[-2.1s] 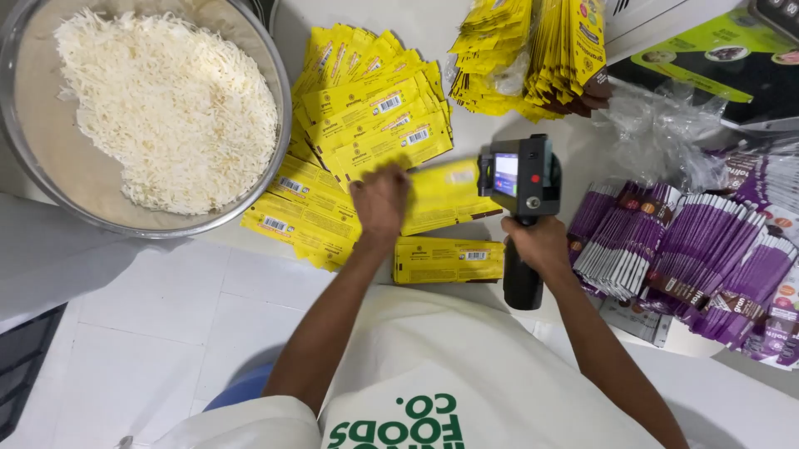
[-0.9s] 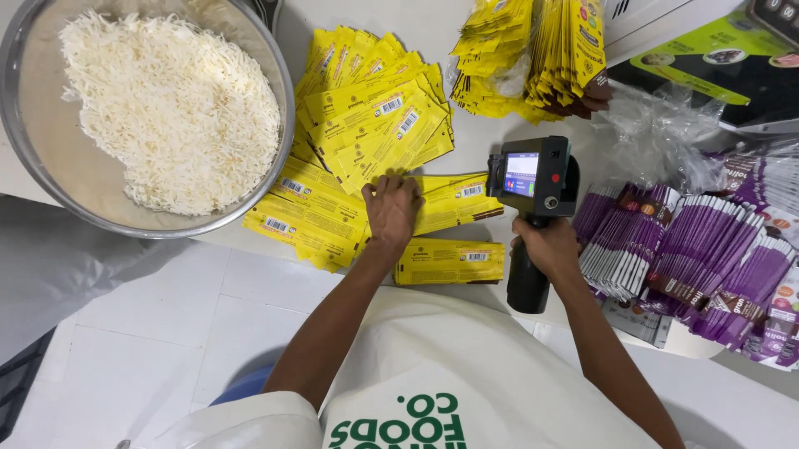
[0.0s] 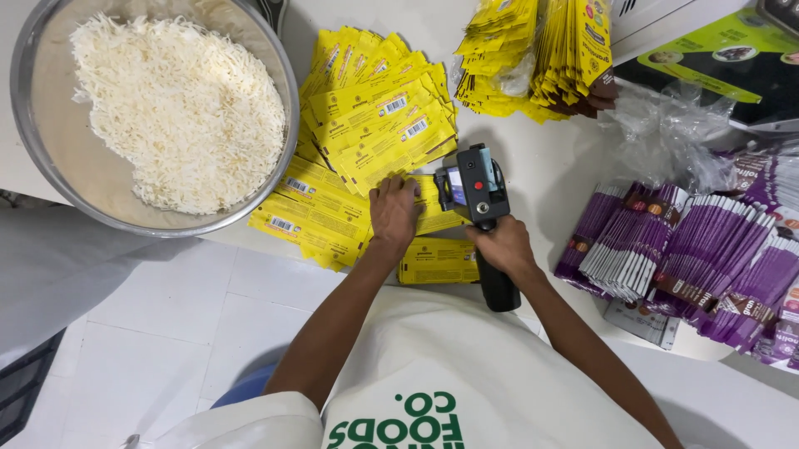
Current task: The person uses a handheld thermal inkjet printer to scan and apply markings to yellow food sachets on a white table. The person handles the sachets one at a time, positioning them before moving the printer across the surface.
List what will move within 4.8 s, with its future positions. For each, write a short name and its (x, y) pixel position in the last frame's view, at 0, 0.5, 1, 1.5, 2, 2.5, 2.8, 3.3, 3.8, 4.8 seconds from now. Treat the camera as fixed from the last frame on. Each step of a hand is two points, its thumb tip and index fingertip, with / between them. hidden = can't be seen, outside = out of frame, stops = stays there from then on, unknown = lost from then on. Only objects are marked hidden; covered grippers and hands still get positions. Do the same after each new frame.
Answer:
black handheld inkjet printer: (481, 206) (503, 202) (538, 196) (489, 204) (545, 196) (496, 202) (525, 201) (521, 196) (543, 200) (487, 204)
yellow food sachet: hidden (442, 202) (447, 192) (396, 146) (396, 146) hidden hidden hidden hidden hidden
yellow food sachet: hidden hidden hidden (434, 203) (446, 185) (392, 152) hidden hidden hidden hidden
yellow food sachet: hidden hidden hidden hidden hidden (441, 203) (420, 149) (409, 149) (409, 149) hidden
yellow food sachet: hidden hidden hidden hidden hidden hidden (446, 203) (446, 203) (441, 172) (404, 151)
left hand: (420, 207)/(415, 197) (425, 200)/(418, 187) (411, 185)/(406, 186) (423, 208)/(416, 199) (411, 189)/(406, 187) (423, 206)/(417, 196) (398, 174)/(391, 159) (423, 207)/(418, 202) (399, 178)/(396, 178) (425, 203)/(420, 194)
right hand: (461, 230)/(478, 234) (481, 229)/(495, 233) (511, 221)/(523, 229) (469, 230)/(487, 234) (517, 220)/(533, 223) (477, 229)/(493, 232) (499, 223)/(511, 230) (501, 222)/(512, 233) (516, 224)/(529, 232) (466, 230)/(482, 231)

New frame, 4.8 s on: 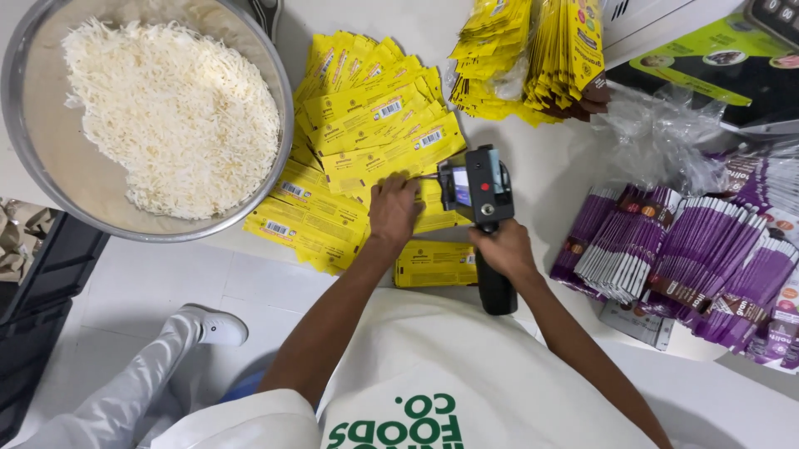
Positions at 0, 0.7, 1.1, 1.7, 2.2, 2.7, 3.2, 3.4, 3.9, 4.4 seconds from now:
black handheld inkjet printer: (483, 206) (539, 214) (538, 212) (482, 199) (486, 202) (536, 196) (479, 202) (501, 198) (476, 202) (525, 196)
yellow food sachet: hidden hidden hidden hidden (432, 205) (447, 202) (380, 143) (380, 143) hidden hidden
yellow food sachet: hidden hidden hidden hidden hidden hidden (428, 205) (439, 203) (382, 139) (382, 139)
yellow food sachet: hidden hidden hidden hidden hidden hidden hidden hidden (429, 206) (413, 150)
left hand: (421, 205)/(417, 196) (407, 167)/(393, 132) (362, 110)/(371, 81) (418, 198)/(414, 189) (421, 205)/(413, 194) (415, 205)/(409, 199) (418, 204)/(410, 193) (418, 205)/(412, 199) (422, 201)/(419, 186) (379, 171)/(371, 154)
right hand: (462, 232)/(478, 233) (507, 242)/(525, 246) (521, 238)/(519, 247) (464, 225)/(475, 234) (467, 230)/(481, 235) (511, 222)/(523, 226) (464, 229)/(473, 235) (482, 226)/(497, 229) (459, 228)/(471, 233) (498, 221)/(510, 229)

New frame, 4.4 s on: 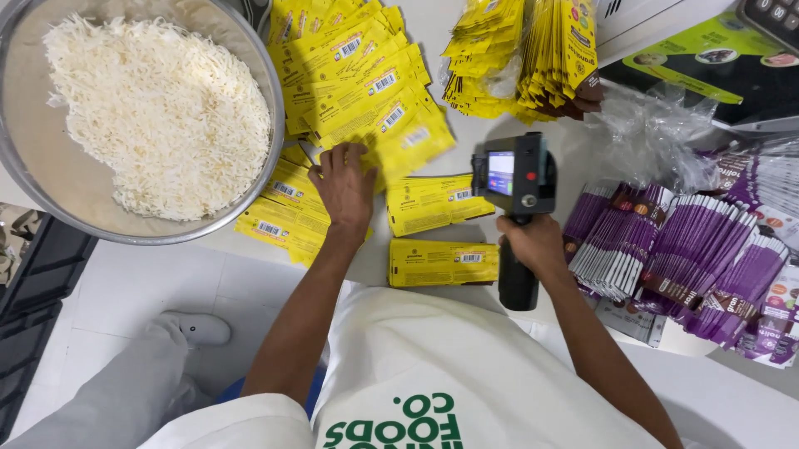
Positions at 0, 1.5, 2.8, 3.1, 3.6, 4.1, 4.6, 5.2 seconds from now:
black handheld inkjet printer: (518, 196) (491, 202) (502, 201) (478, 204) (485, 204) (522, 198) (494, 198) (533, 199)
yellow food sachet: hidden hidden hidden hidden (430, 205) (420, 159) (381, 143) (381, 143)
left hand: (372, 171)/(364, 154) (407, 197)/(403, 186) (409, 196)/(403, 186) (412, 205)/(406, 196) (417, 204)/(411, 188) (381, 171)/(374, 154) (409, 200)/(405, 191) (408, 198)/(406, 189)
right hand: (491, 222)/(503, 229) (475, 228)/(486, 234) (480, 229)/(489, 237) (459, 231)/(474, 231) (465, 231)/(478, 234) (491, 221)/(505, 226) (472, 225)/(486, 228) (499, 227)/(519, 230)

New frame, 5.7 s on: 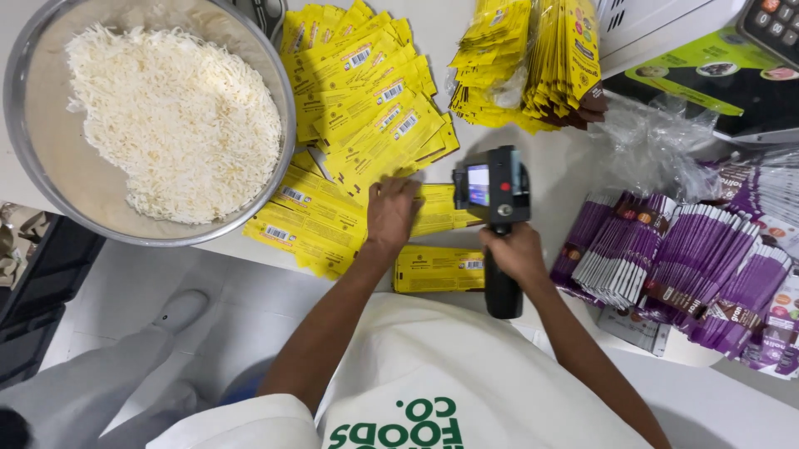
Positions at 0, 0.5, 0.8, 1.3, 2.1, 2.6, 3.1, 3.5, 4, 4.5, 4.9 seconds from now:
black handheld inkjet printer: (498, 207) (525, 202) (491, 207) (527, 205) (525, 205) (490, 207) (541, 205) (481, 209) (517, 204) (504, 201) (479, 206)
yellow food sachet: (437, 210) (444, 201) (386, 145) hidden hidden hidden hidden hidden hidden hidden hidden
yellow food sachet: hidden hidden (432, 210) (425, 165) (399, 144) hidden hidden hidden hidden hidden hidden
yellow food sachet: hidden hidden hidden (445, 209) (427, 171) (388, 152) (388, 152) hidden hidden hidden hidden
yellow food sachet: hidden hidden hidden hidden (439, 211) (439, 211) (446, 206) (384, 159) hidden hidden hidden
yellow food sachet: hidden hidden hidden hidden hidden hidden hidden (429, 211) (419, 155) (396, 152) hidden
yellow food sachet: hidden hidden hidden hidden hidden hidden hidden hidden (441, 208) (441, 207) (391, 149)
left hand: (420, 202)/(418, 186) (411, 196)/(409, 194) (417, 204)/(415, 190) (388, 178)/(379, 166) (381, 176)/(378, 170) (416, 213)/(412, 202) (414, 209)/(410, 204) (415, 211)/(410, 198) (391, 180)/(386, 157) (412, 197)/(409, 193) (415, 212)/(410, 200)
right hand: (479, 233)/(488, 238) (498, 225)/(514, 230) (469, 233)/(482, 236) (497, 226)/(519, 231) (496, 227)/(514, 234) (470, 232)/(486, 235) (512, 231)/(530, 233) (463, 232)/(476, 237) (494, 227)/(504, 236) (481, 227)/(498, 230) (463, 233)/(476, 235)

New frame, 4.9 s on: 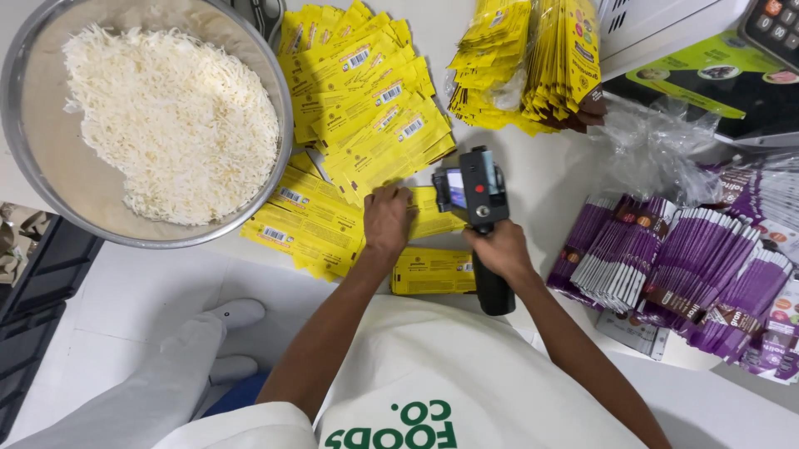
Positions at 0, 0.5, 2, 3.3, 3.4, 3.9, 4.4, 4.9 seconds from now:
black handheld inkjet printer: (477, 208) (519, 201) (485, 208) (510, 205) (489, 209) (527, 205) (490, 208) (500, 212)
yellow food sachet: (427, 212) (417, 155) hidden hidden hidden hidden hidden hidden
yellow food sachet: hidden hidden hidden (435, 211) (435, 211) (445, 207) (420, 178) (400, 157)
left hand: (413, 213)/(408, 201) (381, 180)/(372, 159) (420, 203)/(415, 192) (401, 185)/(397, 163) (422, 204)/(421, 187) (418, 194)/(416, 191) (420, 208)/(403, 174) (416, 209)/(414, 186)
right hand: (460, 235)/(474, 237) (494, 224)/(501, 235) (467, 236)/(480, 241) (484, 231)/(494, 238) (470, 234)/(483, 239) (498, 228)/(515, 233) (469, 236)/(483, 241) (477, 238)/(492, 242)

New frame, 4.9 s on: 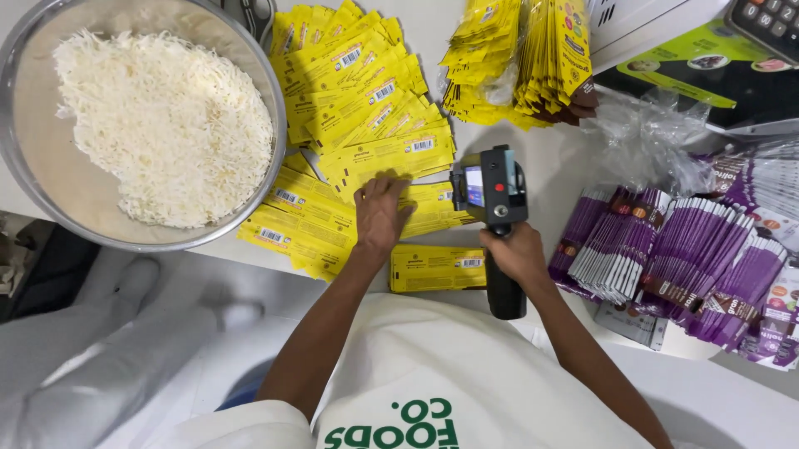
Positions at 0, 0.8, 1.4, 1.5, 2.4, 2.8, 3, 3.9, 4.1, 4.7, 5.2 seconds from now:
black handheld inkjet printer: (494, 207) (528, 208) (492, 202) (472, 201) (470, 203) (514, 198) (469, 204) (496, 201) (519, 200) (509, 199) (469, 206)
yellow food sachet: hidden hidden hidden hidden (426, 210) (409, 149) (397, 155) hidden hidden hidden hidden
yellow food sachet: hidden hidden hidden hidden hidden hidden hidden (438, 207) (425, 167) (394, 156) hidden
left hand: (411, 207)/(409, 184) (403, 180)/(397, 144) (423, 197)/(418, 172) (418, 202)/(413, 185) (418, 201)/(414, 189) (392, 172)/(389, 161) (417, 205)/(414, 192) (415, 199)/(410, 193) (393, 178)/(386, 168) (414, 208)/(406, 201) (411, 209)/(405, 197)
right hand: (473, 233)/(488, 237) (500, 232)/(516, 234) (473, 228)/(483, 234) (456, 227)/(470, 231) (454, 229)/(470, 230) (484, 221)/(500, 227) (455, 230)/(466, 231) (478, 224)/(492, 229) (488, 223)/(506, 229) (485, 226)/(499, 231) (456, 231)/(470, 232)

